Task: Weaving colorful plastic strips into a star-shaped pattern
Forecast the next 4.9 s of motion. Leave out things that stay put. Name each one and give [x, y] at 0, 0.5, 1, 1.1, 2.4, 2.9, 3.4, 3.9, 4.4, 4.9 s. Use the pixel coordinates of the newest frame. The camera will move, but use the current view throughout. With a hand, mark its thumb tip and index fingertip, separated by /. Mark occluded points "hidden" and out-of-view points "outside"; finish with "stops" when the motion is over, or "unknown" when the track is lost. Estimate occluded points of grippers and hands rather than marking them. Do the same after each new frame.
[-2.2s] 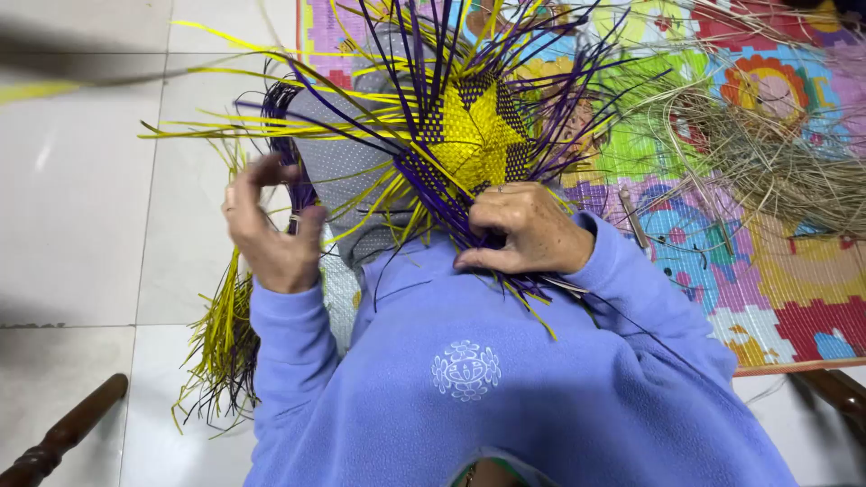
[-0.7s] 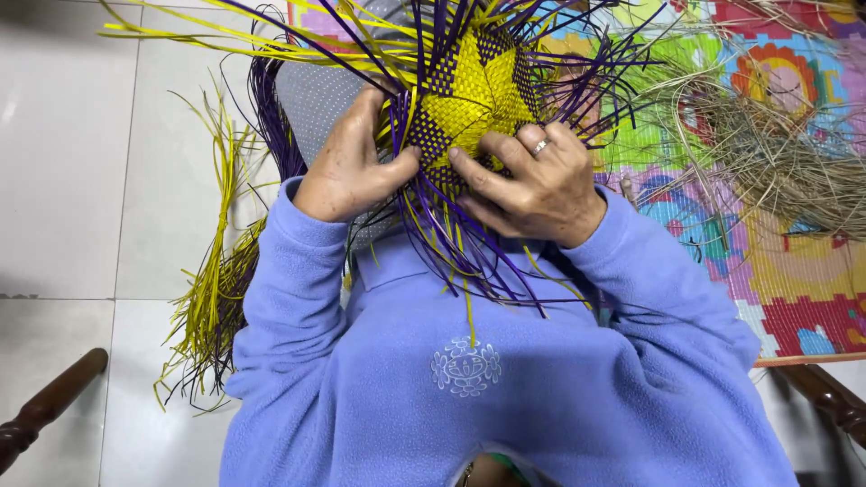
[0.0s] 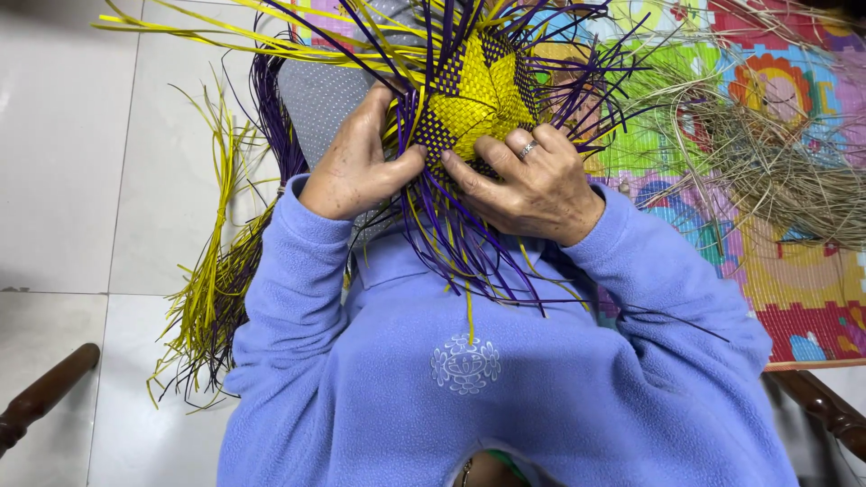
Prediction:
yellow and purple woven star piece: [486, 100] [485, 101] [493, 98] [491, 105] [499, 146] stops
left hand: [414, 150]/[416, 85] [413, 148]/[418, 86] [417, 106]/[402, 127] [430, 110]/[425, 125] [394, 135]/[389, 135] [301, 172]/[297, 174] [285, 176]/[286, 177] [247, 165]/[245, 164] [411, 135]/[399, 118] [423, 135]/[419, 130]
right hand: [461, 177]/[446, 152] [459, 177]/[432, 159] [444, 218]/[416, 181] [434, 244]/[420, 213] [454, 125]/[452, 113] [470, 108]/[474, 99] [470, 107]/[476, 101] [465, 106]/[474, 102] [458, 109]/[469, 101] [449, 119]/[456, 114]

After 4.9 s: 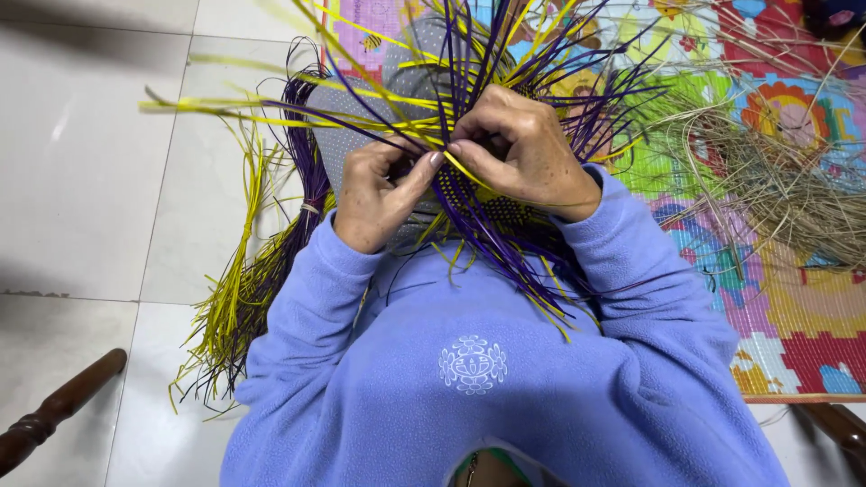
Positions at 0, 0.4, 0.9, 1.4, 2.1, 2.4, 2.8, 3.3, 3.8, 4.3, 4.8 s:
yellow and purple woven star piece: [503, 168] [498, 158] [492, 163] [491, 159] [490, 149] [480, 145] [486, 148] [486, 147] [488, 149] [487, 155] [493, 155]
left hand: [435, 161]/[431, 156] [429, 156]/[426, 165] [431, 164]/[427, 166] [423, 161]/[416, 161] [429, 150]/[427, 161] [419, 150]/[411, 156] [420, 135]/[423, 133] [424, 146]/[425, 140] [425, 148]/[422, 166] [426, 147]/[423, 148] [431, 146]/[425, 147]
right hand: [459, 147]/[465, 142] [451, 149]/[449, 135] [425, 142]/[418, 144] [448, 1]/outside [441, 202]/[445, 208] [454, 194]/[459, 191] [400, 167]/[395, 168] [453, 173]/[459, 171] [458, 206]/[457, 202] [590, 227]/[593, 217] [534, 198]/[543, 193]

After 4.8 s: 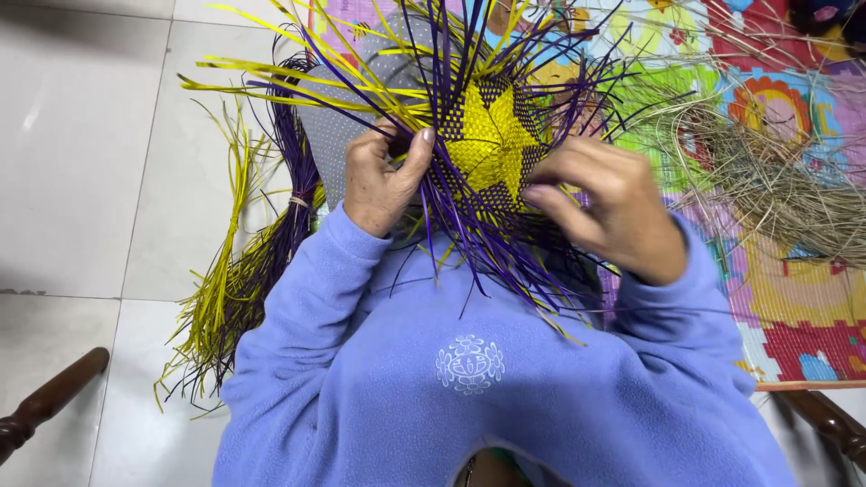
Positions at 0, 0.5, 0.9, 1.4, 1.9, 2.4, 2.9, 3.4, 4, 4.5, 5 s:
left hand: [426, 137]/[420, 139] [428, 135]/[417, 154] [444, 161]/[427, 152] [438, 163]/[430, 163] [437, 158]/[435, 170] [424, 172]/[430, 171] [437, 155]/[435, 166] [436, 151]/[429, 164] [424, 158]/[420, 163] [419, 160]/[418, 170] [421, 164]/[418, 157]
right hand: [530, 190]/[540, 185] [448, 139]/[440, 131] [448, 147]/[444, 138] [447, 151]/[442, 141] [455, 154]/[450, 145] [459, 148]/[450, 148] [454, 145]/[448, 136] [456, 168]/[450, 170] [448, 153]/[442, 157] [433, 138]/[420, 134] [391, 7]/outside

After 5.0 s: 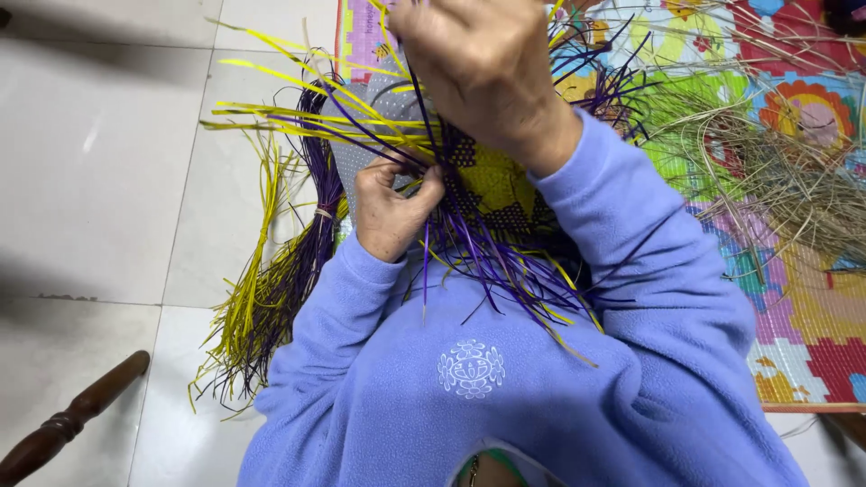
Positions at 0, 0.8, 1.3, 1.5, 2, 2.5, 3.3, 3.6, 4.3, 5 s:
left hand: [432, 173]/[429, 167] [431, 165]/[436, 172] [436, 162]/[435, 163] [434, 164]/[431, 163] [429, 164]/[432, 171] [414, 167]/[420, 176] [418, 165]/[425, 162] [425, 165]/[431, 162] [427, 161]/[431, 157] [436, 164]/[432, 167]
right hand: [400, 27]/[391, 12] [457, 167]/[461, 173] [535, 186]/[535, 183] [817, 251]/[820, 235] [449, 176]/[449, 151] [450, 174]/[443, 155] [434, 171]/[428, 172] [444, 178]/[434, 177] [442, 152]/[439, 152] [445, 157]/[447, 148]

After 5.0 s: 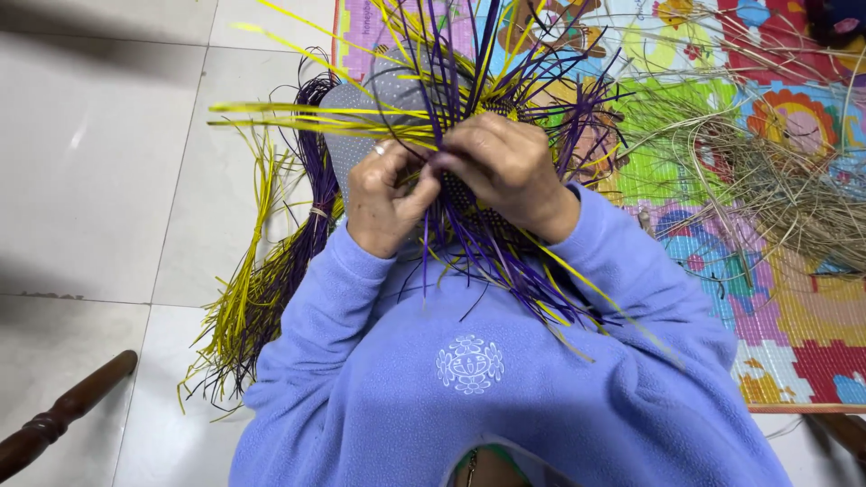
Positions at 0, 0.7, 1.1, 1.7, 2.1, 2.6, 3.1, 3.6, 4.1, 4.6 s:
yellow and purple woven star piece: [494, 160] [488, 151] [473, 146] [472, 144] [466, 127] [468, 116] [469, 120] [487, 133] [526, 145] [519, 149]
left hand: [433, 162]/[428, 165] [427, 149]/[416, 192] [410, 153]/[417, 165] [417, 146]/[418, 173] [400, 133]/[409, 149] [398, 134]/[409, 149] [404, 140]/[414, 139] [428, 143]/[434, 149] [463, 161]/[454, 158] [447, 181]/[437, 165]
right hand: [441, 155]/[444, 146] [456, 191]/[456, 184] [440, 187]/[445, 183] [440, 194]/[453, 189] [541, 170]/[532, 174] [642, 180]/[636, 187] [636, 191]/[631, 192] [711, 185]/[706, 178] [484, 141]/[482, 142] [463, 172]/[466, 165]

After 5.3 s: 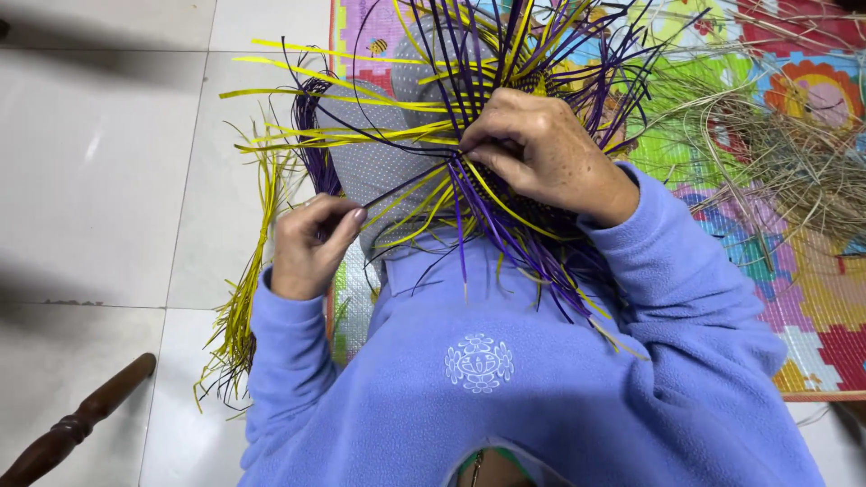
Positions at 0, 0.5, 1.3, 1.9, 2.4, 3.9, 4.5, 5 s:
left hand: [360, 215]/[360, 211] [318, 239]/[317, 237] [442, 172]/[433, 158] [444, 156]/[444, 146] [438, 158]/[440, 147] [454, 180]/[480, 178] [428, 124]/[446, 105] [454, 182]/[469, 201]
right hand: [478, 154]/[470, 146] [473, 149]/[464, 143] [468, 150]/[464, 142] [509, 126]/[503, 113] [615, 100]/[613, 98] [491, 98]/[512, 85] [534, 70]/[557, 52] [518, 36]/[546, 26]

